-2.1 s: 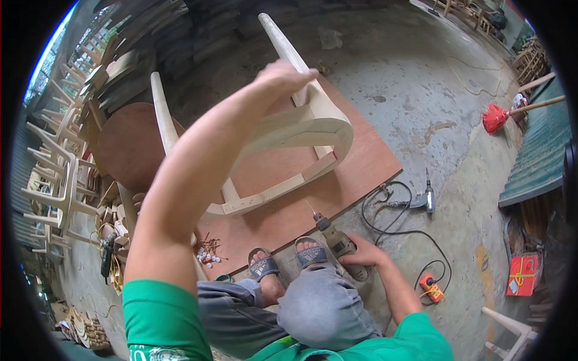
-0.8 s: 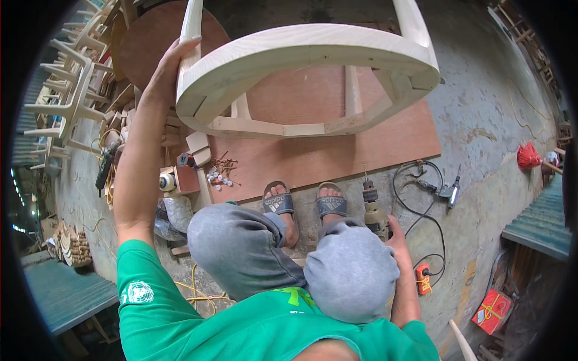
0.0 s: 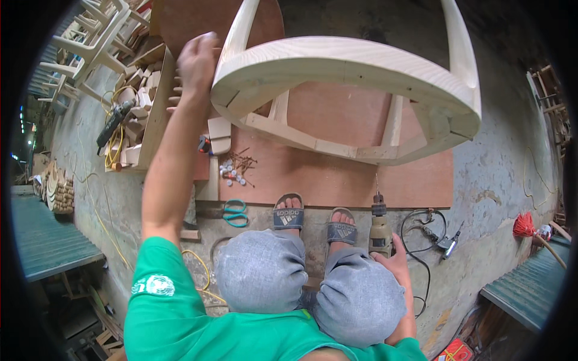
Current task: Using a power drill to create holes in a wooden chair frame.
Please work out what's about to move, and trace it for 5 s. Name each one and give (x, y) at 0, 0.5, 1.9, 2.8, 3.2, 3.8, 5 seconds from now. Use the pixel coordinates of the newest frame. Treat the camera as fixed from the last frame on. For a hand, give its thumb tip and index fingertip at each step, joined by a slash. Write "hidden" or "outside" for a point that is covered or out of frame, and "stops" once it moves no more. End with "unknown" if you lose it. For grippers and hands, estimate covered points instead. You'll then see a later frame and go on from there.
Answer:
pale wooden chair frame: (345, 72) (345, 72) (329, 61) (346, 83) (348, 83) (347, 82) (332, 82)
olive-beige corded power drill: (381, 233) (364, 193) (354, 145) (354, 145) (354, 147) (348, 144) (349, 145)
left hand: (208, 41)/(211, 42) (349, 159)/(369, 168) (215, 73)/(238, 71) (189, 88)/(199, 75) (190, 86)/(203, 74) (190, 86)/(206, 73) (198, 82)/(223, 73)
right hand: (373, 256)/(385, 235) (374, 213)/(369, 173) (370, 169)/(376, 154) (370, 170)/(370, 149) (367, 172)/(368, 150) (362, 170)/(364, 143) (370, 178)/(373, 147)

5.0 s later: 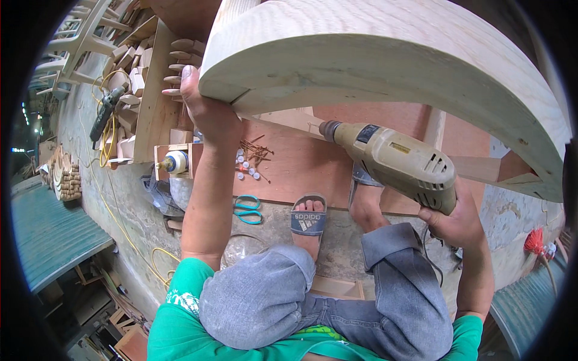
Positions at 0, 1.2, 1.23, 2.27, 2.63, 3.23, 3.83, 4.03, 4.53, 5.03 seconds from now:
pale wooden chair frame: (384, 72) (384, 67) (384, 65) (377, 64) (380, 65) (376, 60) (373, 64) (378, 63) (371, 65) (323, 76)
olive-beige corded power drill: (397, 162) (391, 151) (391, 151) (389, 154) (388, 154) (391, 153) (426, 171) (432, 179) (423, 173) (424, 157)
left hand: (183, 71)/(222, 51) (190, 69)/(216, 62) (188, 69)/(216, 62) (187, 70)/(218, 62) (189, 66)/(226, 69) (193, 72)/(222, 65) (183, 67)/(223, 64) (181, 67)/(202, 49) (177, 69)/(198, 51) (179, 58)/(211, 42)
right hand: (417, 215)/(426, 169) (411, 198)/(415, 158) (411, 198)/(415, 158) (405, 198)/(410, 162) (406, 199)/(411, 162) (408, 198)/(413, 166) (445, 223)/(450, 192) (449, 230)/(456, 202) (439, 217)/(446, 192) (446, 199)/(451, 178)

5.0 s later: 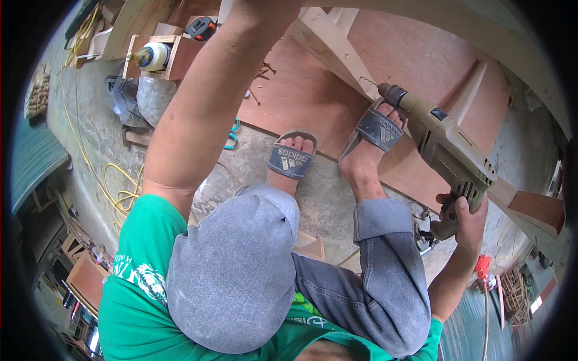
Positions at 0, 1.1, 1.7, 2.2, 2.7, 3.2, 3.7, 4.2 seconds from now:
pale wooden chair frame: (415, 14) (466, 36) (477, 40) (482, 45) (480, 48) (479, 48) (488, 50) (482, 50)
olive-beige corded power drill: (447, 146) (435, 137) (434, 134) (431, 135) (433, 141) (436, 143) (429, 135) (432, 137)
right hand: (459, 198)/(460, 178) (441, 181)/(451, 156) (438, 177)/(449, 151) (435, 178)/(449, 148) (438, 191)/(450, 159) (441, 194)/(451, 165) (433, 177)/(447, 147) (437, 186)/(449, 158)

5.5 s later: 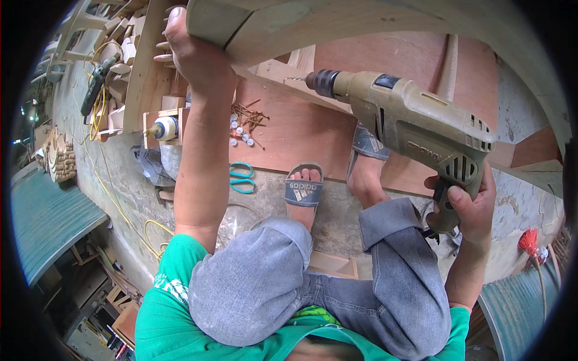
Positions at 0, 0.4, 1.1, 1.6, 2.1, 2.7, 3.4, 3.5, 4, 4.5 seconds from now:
pale wooden chair frame: (379, 20) (347, 22) (382, 19) (371, 34) (373, 37) (405, 16) (397, 20) (397, 20) (402, 17) (409, 16)
olive-beige corded power drill: (415, 122) (421, 114) (410, 114) (410, 115) (401, 110) (400, 106) (403, 108) (405, 109) (393, 105) (390, 103)
left hand: (170, 16)/(194, 6) (163, 23)/outside (169, 20)/(196, 2) (162, 19)/outside (163, 20)/outside (170, 16)/(200, 1) (170, 17)/(202, 8) (171, 17)/(205, 2) (170, 15)/outside (173, 16)/outside
right hand: (452, 188)/(454, 148) (459, 186)/(461, 146) (454, 165)/(443, 137) (439, 160)/(435, 137) (428, 152)/(427, 126) (432, 149)/(431, 112) (441, 158)/(438, 128) (442, 157)/(438, 128) (424, 148)/(424, 122) (419, 143)/(420, 114)

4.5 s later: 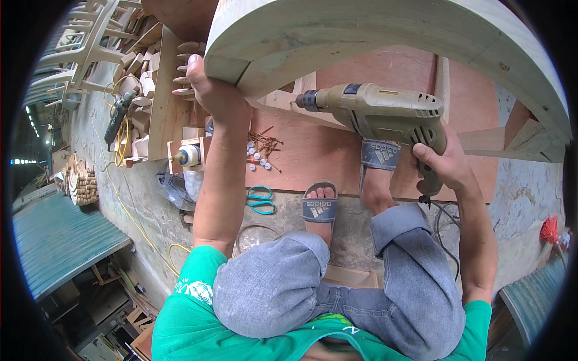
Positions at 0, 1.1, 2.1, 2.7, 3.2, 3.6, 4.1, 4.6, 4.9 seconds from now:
pale wooden chair frame: (384, 32) (378, 29) (442, 29) hidden (529, 158) (517, 177) (506, 179) (476, 177) (488, 172)
olive-beige corded power drill: (384, 115) (415, 124) (469, 301) (461, 322) (462, 323) (465, 264) (460, 225) (481, 213) (479, 214)
left hand: (189, 59)/(217, 41) (199, 58)/(236, 55) (489, 130)/(500, 115) unknown
right hand: (413, 147)/(414, 120) (455, 172)/(452, 135) (446, 331)/(458, 322) (438, 345)/(448, 339) (433, 349)/(444, 343) (452, 297)/(463, 286) (458, 264)/(464, 251) (482, 236)/(484, 214) (481, 235)/(488, 210)

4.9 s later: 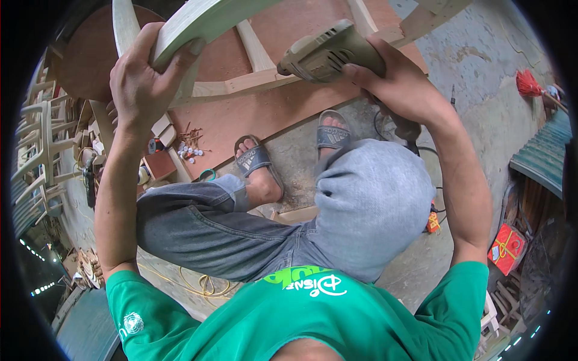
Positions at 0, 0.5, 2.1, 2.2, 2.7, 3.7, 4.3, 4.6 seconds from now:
pale wooden chair frame: (271, 18) (271, 16) (272, 3) (271, 5) (257, 21) (256, 14) (277, 40) (279, 42)
olive-beige corded power drill: (330, 56) (334, 60) (325, 60) (325, 59) (322, 62) (327, 55) (360, 55) (359, 55)
left hand: (199, 42)/(175, 34) (202, 44)/(179, 35) (205, 50)/(171, 43) (203, 53)/(173, 43) (208, 49)/(172, 44) (208, 44)/(166, 46) (207, 34)/(172, 33) (207, 35)/(172, 34)
right hand: (343, 68)/(352, 49) (349, 78)/(356, 51) (349, 79)/(348, 58) (352, 80)/(353, 64) (342, 77)/(352, 50) (363, 77)/(365, 63) (392, 78)/(396, 65) (389, 74)/(394, 64)

